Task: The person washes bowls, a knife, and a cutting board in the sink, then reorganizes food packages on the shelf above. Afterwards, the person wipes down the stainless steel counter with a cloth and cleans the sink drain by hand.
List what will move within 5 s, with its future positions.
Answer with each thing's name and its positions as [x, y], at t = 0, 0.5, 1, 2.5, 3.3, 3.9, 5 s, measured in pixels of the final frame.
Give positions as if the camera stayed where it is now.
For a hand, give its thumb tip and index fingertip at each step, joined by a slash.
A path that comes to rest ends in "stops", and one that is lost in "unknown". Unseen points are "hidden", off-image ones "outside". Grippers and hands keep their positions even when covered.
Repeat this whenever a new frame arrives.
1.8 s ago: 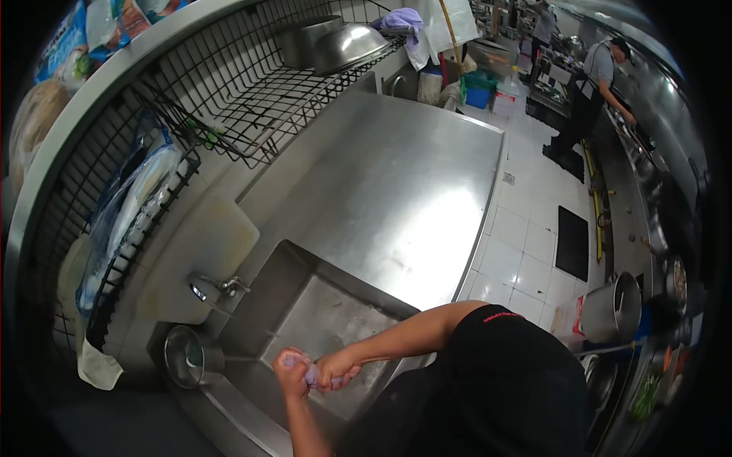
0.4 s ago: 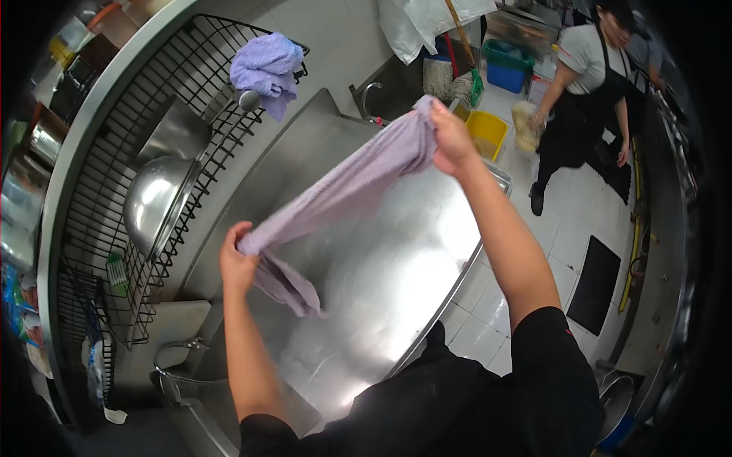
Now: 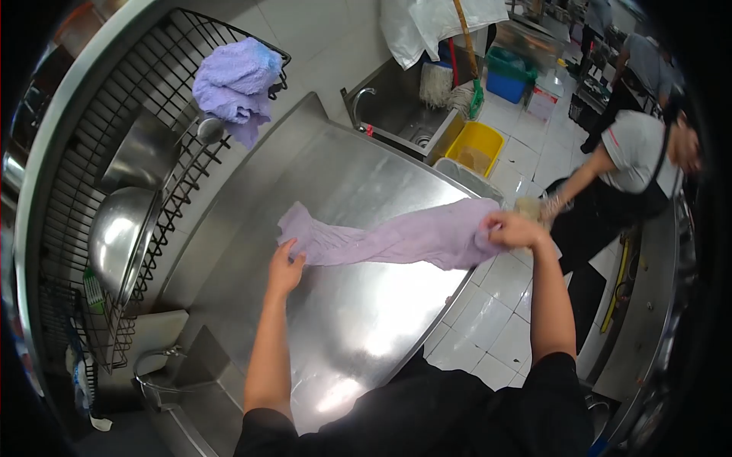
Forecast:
light lilac cleaning cloth: [395, 238] [440, 210] [405, 180] [234, 389] [148, 390] [176, 396] [169, 396]
left hand: [303, 253]/[297, 237] [429, 187]/[405, 163] [348, 130]/[327, 125] [190, 340]/[184, 337] [118, 420]/[122, 421] [198, 389]/[181, 384] [164, 392]/[164, 382]
right hand: [487, 231]/[481, 217] [447, 230]/[456, 197] [445, 205]/[449, 180] [280, 444]/[280, 431] [188, 380]/[181, 361] [159, 404]/[155, 396] [165, 402]/[162, 393]

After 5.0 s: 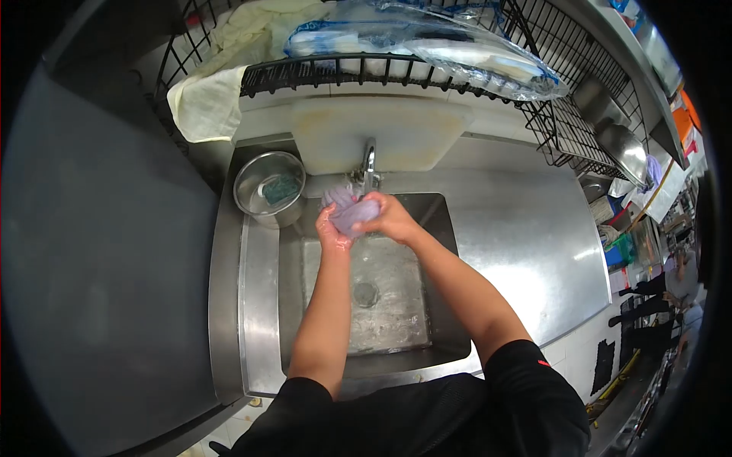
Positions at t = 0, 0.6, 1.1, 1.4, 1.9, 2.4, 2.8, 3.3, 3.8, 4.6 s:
light lilac cleaning cloth: [351, 213] [367, 218] [377, 260] [375, 281] [366, 291] [374, 285] [388, 308] [392, 330] [553, 271] hidden
left hand: [332, 201]/[340, 191] [367, 210]/[367, 194] [372, 244]/[378, 239] [378, 264]/[380, 255] [358, 271]/[368, 268] [389, 283]/[389, 279] [391, 297]/[390, 291] [393, 311]/[390, 305] [484, 282]/[473, 260] [452, 351]/[448, 332]
right hand: [358, 216]/[358, 202] [364, 215]/[359, 230] [385, 270]/[385, 240] [378, 301]/[372, 293] [373, 310]/[385, 277] [397, 303]/[398, 294] [382, 334]/[384, 330] [393, 343]/[386, 341] [555, 294]/[554, 258] [595, 233]/[595, 225]

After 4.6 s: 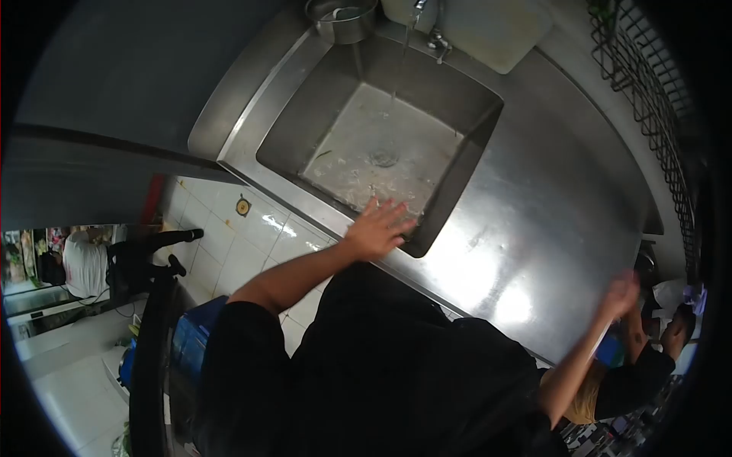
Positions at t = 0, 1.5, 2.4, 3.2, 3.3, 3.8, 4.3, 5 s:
left hand: [401, 239]/[413, 217] [342, 95]/[344, 80] [315, 80]/[314, 59] stops
right hand: [621, 278]/[627, 272] [414, 58]/[408, 55] [430, 103]/[425, 103] [389, 157]/[392, 157] [385, 162]/[389, 162] [388, 168]/[391, 170] [388, 165]/[390, 166] [381, 149]/[378, 148]

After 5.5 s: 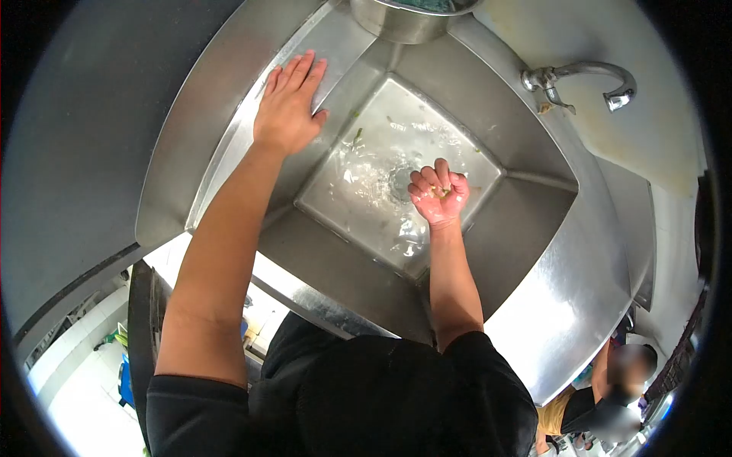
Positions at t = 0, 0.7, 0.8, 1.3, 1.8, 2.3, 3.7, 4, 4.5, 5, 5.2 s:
small clump of food scraps: [439, 192] hidden hidden hidden hidden hidden [370, 241] [446, 291] [557, 381] [565, 390] hidden
right hand: [455, 173]/[447, 184] [402, 182]/[403, 183] [403, 179]/[405, 180] [402, 185]/[402, 186] [397, 176]/[400, 179] [393, 180]/[397, 176] [367, 234]/[377, 240] [447, 290]/[441, 290] [562, 380]/[552, 377] [567, 390]/[564, 387] [563, 385]/[562, 381]

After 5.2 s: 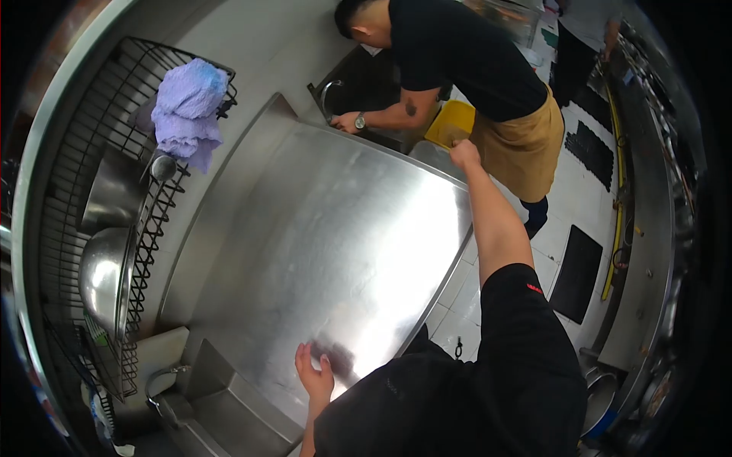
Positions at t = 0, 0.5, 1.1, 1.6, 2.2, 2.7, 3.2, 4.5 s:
left hand: [323, 355]/[308, 342] [309, 360]/[303, 351] [314, 413]/[314, 400] [239, 451]/[240, 447] [228, 440]/[209, 436] [227, 441]/[210, 437] unknown
right hand: [449, 149]/[450, 146] [445, 158]/[445, 152] [242, 382]/[247, 379] [232, 432]/[232, 430] [283, 349]/[280, 342] [317, 388]/[318, 383] [321, 408]/[322, 406] [305, 404]/[307, 402]

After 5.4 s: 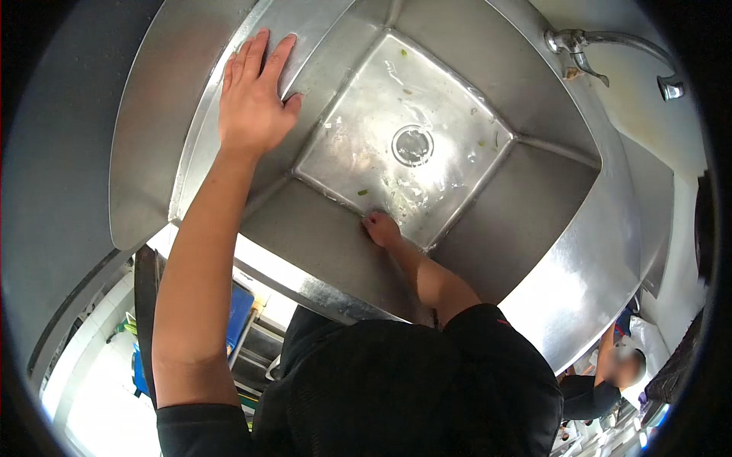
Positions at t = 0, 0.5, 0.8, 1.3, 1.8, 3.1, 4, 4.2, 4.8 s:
left hand: [291, 87]/[294, 32] [292, 85]/[294, 33] [292, 86]/[294, 35] [290, 86]/[292, 34] [287, 86]/[286, 32] [447, 289]/[451, 271] [276, 124]/[253, 66] [291, 89]/[267, 30] unknown
right hand: [364, 217]/[370, 219] [366, 226]/[369, 232] [387, 213]/[386, 222] [371, 232]/[371, 233] [391, 325]/[397, 308] [562, 352]/[558, 350] [467, 244]/[465, 230] [447, 186]/[455, 168] [471, 120]/[472, 120]

